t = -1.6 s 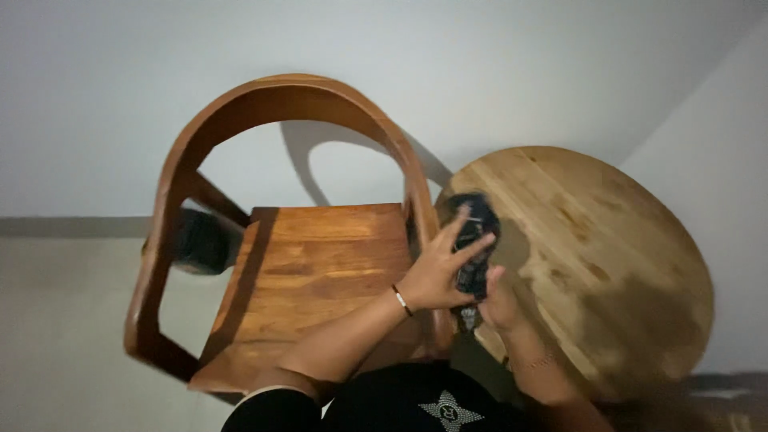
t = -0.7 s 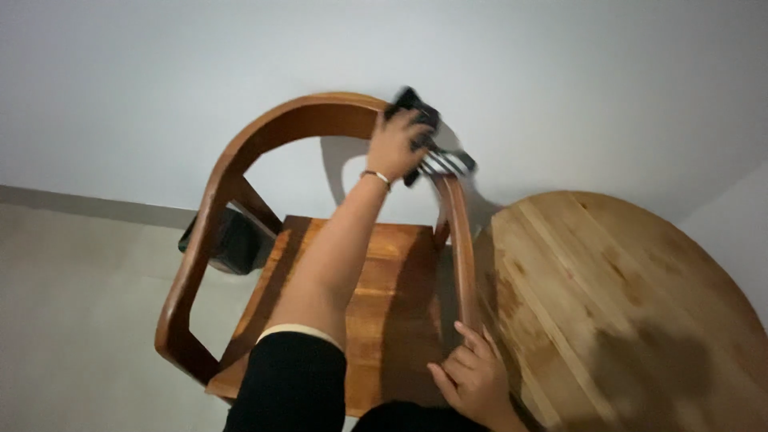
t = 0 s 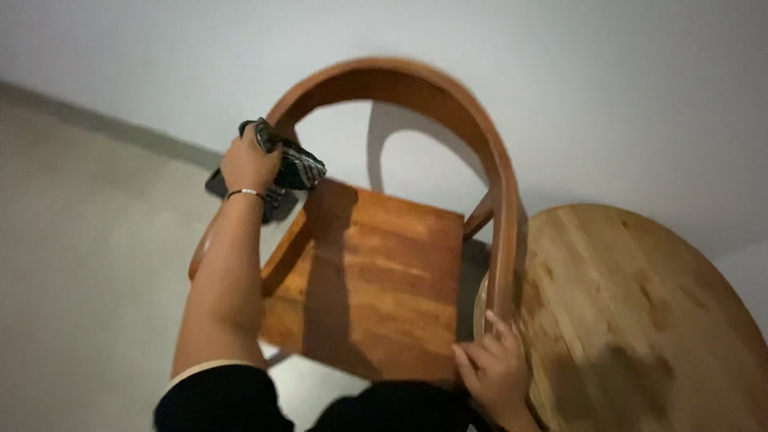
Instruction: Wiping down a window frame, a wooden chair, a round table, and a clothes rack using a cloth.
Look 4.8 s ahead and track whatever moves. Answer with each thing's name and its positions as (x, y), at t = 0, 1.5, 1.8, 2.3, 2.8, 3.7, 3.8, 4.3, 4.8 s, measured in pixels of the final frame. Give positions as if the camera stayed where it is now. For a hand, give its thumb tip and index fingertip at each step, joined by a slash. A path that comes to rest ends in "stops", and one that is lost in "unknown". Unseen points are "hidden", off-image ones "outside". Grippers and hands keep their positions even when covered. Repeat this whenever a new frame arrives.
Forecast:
dark plaid cloth: (283, 158) (333, 79) (425, 88) (506, 240) (417, 304) (313, 205) (317, 205) (360, 227) (341, 267)
left hand: (276, 147)/(258, 131) (360, 92)/(354, 65) (454, 110)/(448, 91) (514, 279)/(520, 264) (416, 348)/(430, 325) (347, 203)/(331, 182) (351, 204)/(336, 184) (385, 235)/(383, 210) (367, 280)/(364, 256)
right hand: (457, 347)/(462, 348) (458, 352)/(460, 354) (459, 349)/(460, 350) (452, 349)/(482, 326) (441, 374)/(483, 336) (437, 356)/(449, 332) (438, 354)/(450, 330) (437, 354)/(447, 332) (432, 356)/(440, 337)

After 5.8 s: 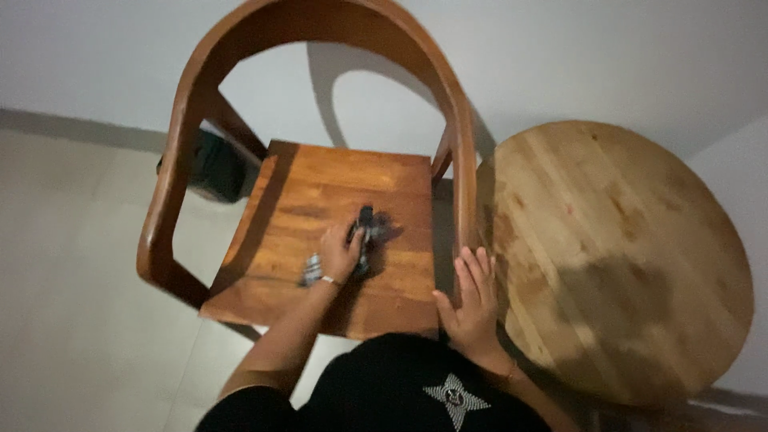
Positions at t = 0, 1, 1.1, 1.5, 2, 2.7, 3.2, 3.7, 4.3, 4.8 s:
dark plaid cloth: (354, 244) (385, 33) (365, 28) (247, 32) (200, 83) (183, 112) (181, 104) (188, 108) (182, 177) (319, 240)
left hand: (364, 233)/(360, 217) (416, 31)/(407, 12) (393, 22)/(384, 0) (263, 22)/outside (199, 76)/(174, 78) (187, 118)/(157, 109) (186, 110)/(158, 102) (188, 113)/(163, 105) (185, 164)/(164, 160) (311, 247)/(304, 222)
right hand: (433, 292)/(456, 259) (435, 292)/(440, 267) (434, 293)/(438, 269) (433, 292)/(435, 269) (450, 295)/(436, 275) (444, 298)/(429, 291) (447, 298)/(429, 291) (446, 289)/(428, 274) (455, 269)/(433, 250) (414, 349)/(453, 296)

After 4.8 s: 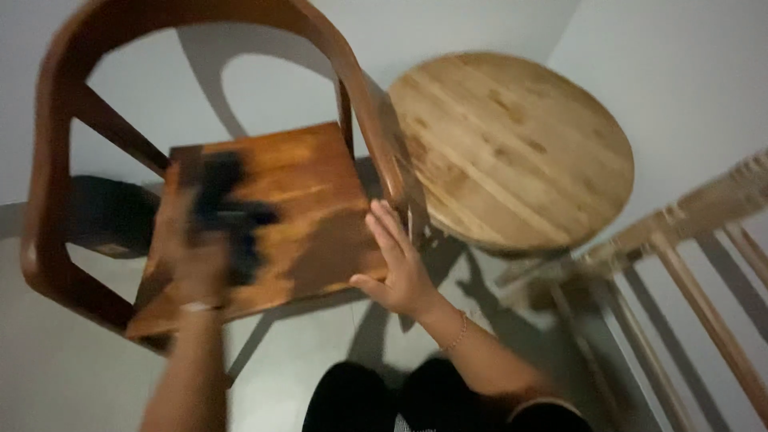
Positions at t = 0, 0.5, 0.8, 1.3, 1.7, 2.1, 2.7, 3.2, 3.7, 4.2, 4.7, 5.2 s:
dark plaid cloth: (226, 216) (610, 165) (509, 168) (506, 65) (449, 57) (502, 57) (547, 129) (588, 168) (608, 121) (554, 54) (454, 55) (450, 150)
left hand: (221, 227)/(201, 200) (496, 273)/(506, 214) (488, 272)/(505, 217) (463, 253)/(470, 234) (457, 257)/(459, 245) (483, 259)/(498, 250) (477, 261)/(503, 226) (484, 263)/(500, 230) (475, 261)/(506, 223) (472, 238)/(486, 220) (469, 238)/(490, 207) (479, 261)/(493, 231)
right hand: (352, 277)/(371, 217) (565, 196)/(592, 169) (489, 169)/(495, 137) (468, 70)/(480, 43) (412, 67)/(421, 40) (469, 64)/(477, 37) (507, 124)/(526, 100) (543, 147)/(571, 136) (566, 100)/(600, 90) (511, 45)/(539, 28) (416, 63)/(425, 36) (422, 169)/(417, 132)

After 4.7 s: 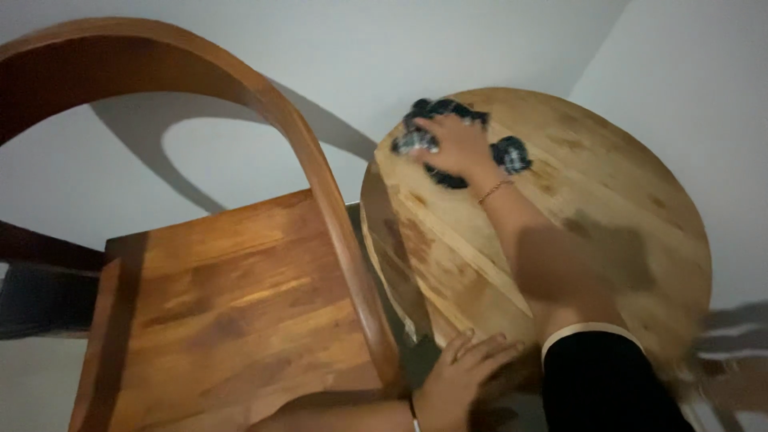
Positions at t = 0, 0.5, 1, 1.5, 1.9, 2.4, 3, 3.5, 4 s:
dark plaid cloth: (452, 142) (458, 269) (604, 221) (588, 128) (465, 113) (467, 198) outside outside outside
left hand: (494, 394)/(517, 350) (509, 417)/(524, 378) (515, 420)/(537, 370) (490, 352)/(491, 348) (482, 354)/(482, 344) (453, 416)/(480, 365) (498, 393)/(512, 371) outside/(736, 300) outside/(740, 296)
right hand: (410, 155)/(417, 121) (425, 294)/(416, 246) (547, 213)/(572, 183) (538, 124)/(567, 100) (423, 120)/(439, 92) (425, 196)/(433, 169) outside outside outside

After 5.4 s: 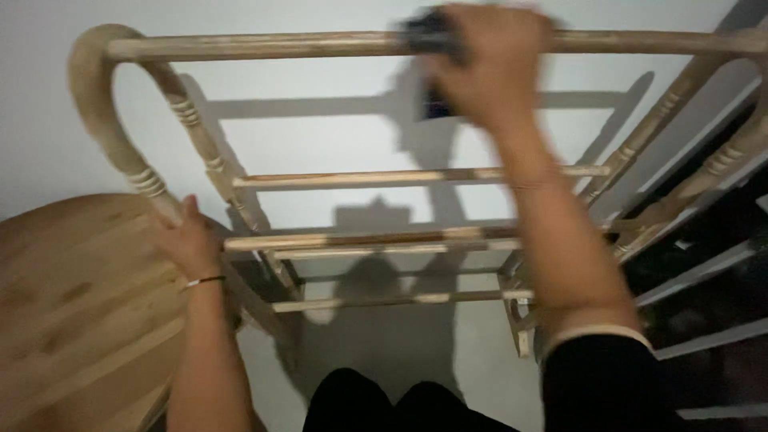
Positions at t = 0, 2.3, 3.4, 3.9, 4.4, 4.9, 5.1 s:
dark plaid cloth: (439, 54) (615, 35) (422, 81) (652, 71) (608, 75) (491, 67) (331, 90)
left hand: (192, 199)/(181, 205) (214, 231)/(193, 247) (220, 216)/(213, 226) (223, 222)/(216, 238) (230, 230)/(225, 230) (223, 220)/(214, 232) (226, 216)/(223, 230)
right hand: (424, 43)/(436, 11) (607, 17)/(626, 2) (409, 87)/(423, 38) (641, 45)/(675, 25) (598, 71)/(621, 37) (473, 56)/(497, 58) (315, 97)/(326, 57)

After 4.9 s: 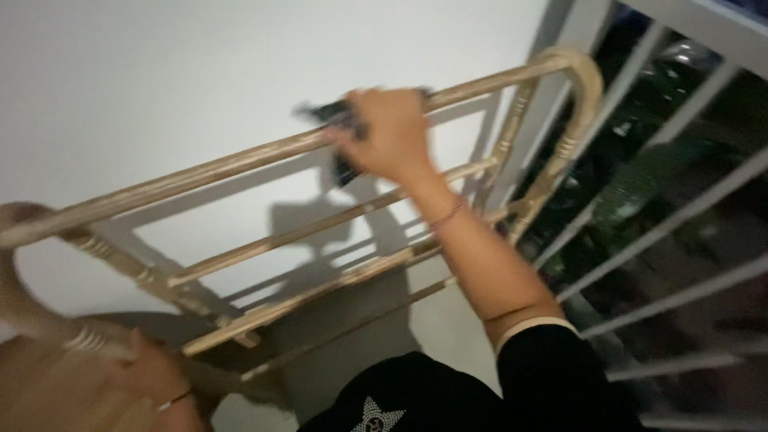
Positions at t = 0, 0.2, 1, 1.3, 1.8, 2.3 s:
dark plaid cloth: (344, 132) (201, 187) (490, 211) (410, 249) (326, 286) (489, 206)
left hand: (138, 332)/(131, 349) (139, 330)/(140, 346) (144, 327)/(139, 337) stops
right hand: (322, 130)/(350, 119) (184, 200)/(184, 158) (489, 219)/(490, 197) (414, 247)/(417, 235) (333, 293)/(324, 266) (488, 214)/(495, 191)

